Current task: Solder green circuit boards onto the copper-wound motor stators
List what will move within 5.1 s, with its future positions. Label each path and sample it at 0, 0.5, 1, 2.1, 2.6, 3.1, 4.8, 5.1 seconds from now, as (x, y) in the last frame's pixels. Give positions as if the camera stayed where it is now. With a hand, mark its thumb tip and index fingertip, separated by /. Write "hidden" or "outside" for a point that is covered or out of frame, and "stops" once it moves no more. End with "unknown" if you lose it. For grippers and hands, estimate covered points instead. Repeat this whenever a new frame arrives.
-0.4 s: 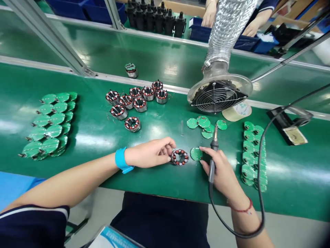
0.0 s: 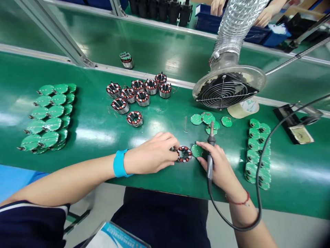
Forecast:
soldering iron: (210, 157) (197, 153) (201, 155) (232, 183) (217, 171) (196, 153) hidden (221, 177)
copper-wound motor stator: (184, 154) (180, 155) (179, 154) (182, 155) (184, 155) (179, 149) (185, 149) (184, 149)
round green circuit board: (196, 150) (185, 152) (184, 149) (186, 151) (187, 152) (184, 145) stops
left hand: (174, 164)/(171, 164) (177, 151)/(177, 156) (181, 149)/(178, 154) (178, 147)/(176, 153) (178, 147)/(177, 152) (172, 141)/(171, 146) (179, 144)/(177, 150) (178, 144)/(176, 151)
right hand: (199, 157)/(197, 143) (186, 158)/(180, 143) (188, 152)/(184, 144) (217, 173)/(216, 167) (198, 161)/(205, 143) (185, 152)/(185, 134) unknown

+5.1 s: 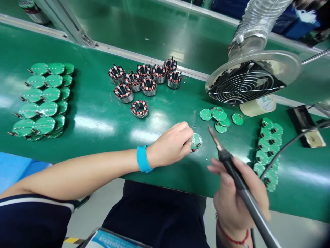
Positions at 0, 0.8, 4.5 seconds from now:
soldering iron: (237, 179) (205, 144) (247, 194)
left hand: (187, 139)/(186, 147) (181, 143)/(180, 147) (194, 143)/(188, 150)
right hand: (217, 173)/(231, 160) (189, 145)/(199, 125) (224, 178)/(243, 164)

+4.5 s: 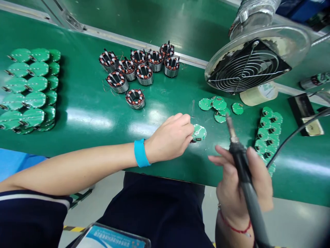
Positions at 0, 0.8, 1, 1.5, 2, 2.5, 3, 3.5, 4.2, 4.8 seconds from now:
soldering iron: (245, 179) (223, 146) (224, 142) (208, 141) (207, 142) (216, 144) (216, 145) (215, 148) (220, 155) (214, 154)
copper-wound motor stator: (195, 138) (190, 137) (188, 132) (184, 132) (186, 130) (193, 135) (191, 136) (192, 138) (196, 141) (194, 141)
round green circuit board: (199, 133) (196, 133) (195, 129) (189, 132) (190, 130) (197, 133) (195, 134) (196, 136) (199, 139) (198, 141)
left hand: (192, 132)/(186, 140) (192, 132)/(194, 133) (192, 141)/(193, 124) (188, 142)/(192, 125) (186, 141)/(194, 126) (195, 144)/(195, 130) (195, 146)/(196, 133) (190, 146)/(193, 135) (194, 138)/(190, 140) (186, 147)/(199, 138)
right hand: (223, 166)/(242, 150) (193, 137)/(199, 119) (195, 135)/(202, 117) (193, 142)/(187, 128) (192, 141)/(189, 124) (202, 142)/(203, 123) (200, 139)/(202, 126) (198, 141)/(204, 129) (199, 141)/(209, 130) (193, 151)/(204, 134)

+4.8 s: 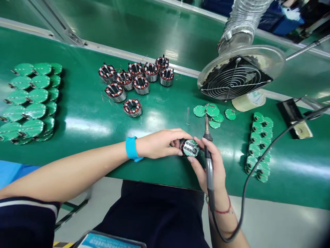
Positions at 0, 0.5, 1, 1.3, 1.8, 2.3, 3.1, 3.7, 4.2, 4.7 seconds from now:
soldering iron: (209, 160) (205, 163) (249, 130) (240, 133) (227, 121) (224, 124) (241, 138) (195, 135) (203, 141) (239, 164)
copper-wound motor stator: (188, 148) (193, 147) (182, 42) (179, 36) (163, 38) stops
round green circuit board: (191, 148) (196, 147) (184, 34) (181, 31) (163, 29) stops
copper-wound motor stator: (162, 63) (162, 63) (164, 68) (165, 71) (167, 76) (169, 140) (188, 135) (176, 138) (177, 137) (184, 140)
round green circuit board: (230, 114) (230, 114) (230, 114) (230, 114) (230, 114) (225, 113) (225, 132) (186, 136) (185, 136) (187, 135)
left hand: (182, 153)/(194, 144) (188, 159)/(195, 144) (184, 57)/(179, 43) (185, 43)/(178, 36) (171, 84)/(169, 83) (171, 130)/(163, 135) (184, 141)/(183, 139) (179, 139)/(178, 144) (182, 135)/(178, 142) (180, 134)/(177, 141)
right hand: (189, 157)/(198, 140) (189, 156)/(194, 141) (241, 118)/(243, 110) (237, 121)/(233, 114) (221, 121)/(223, 111) (224, 121)/(223, 110) (214, 137)/(234, 121) (178, 141)/(183, 121) (189, 139)/(189, 126) (217, 155)/(219, 147)

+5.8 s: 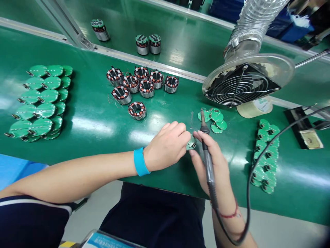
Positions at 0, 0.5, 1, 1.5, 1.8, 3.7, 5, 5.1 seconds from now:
soldering iron: (208, 157) (200, 148) (200, 148) (206, 148) (207, 156) hidden (197, 144) (193, 144)
copper-wound motor stator: (190, 146) (181, 141) (180, 142) (179, 142) (183, 146) (187, 145) hidden hidden
round green circuit board: (191, 143) (187, 140) (188, 140) (184, 144) (187, 142) (190, 141) hidden hidden
left hand: (183, 140)/(182, 145) (177, 128)/(180, 130) (180, 132)/(175, 135) (187, 140)/(182, 142) (184, 140)/(182, 144) (180, 139)/(180, 146) (181, 140)/(176, 142) (180, 140)/(175, 143)
right hand: (193, 150)/(195, 132) (187, 147)/(192, 129) (185, 144)/(189, 125) (189, 140)/(195, 123) (193, 146)/(194, 131) unknown

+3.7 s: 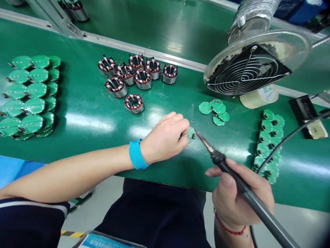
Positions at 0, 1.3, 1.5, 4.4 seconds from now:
left hand: (181, 132)/(181, 139) (182, 133)/(176, 136) (180, 133)/(176, 136) (181, 138)/(178, 146)

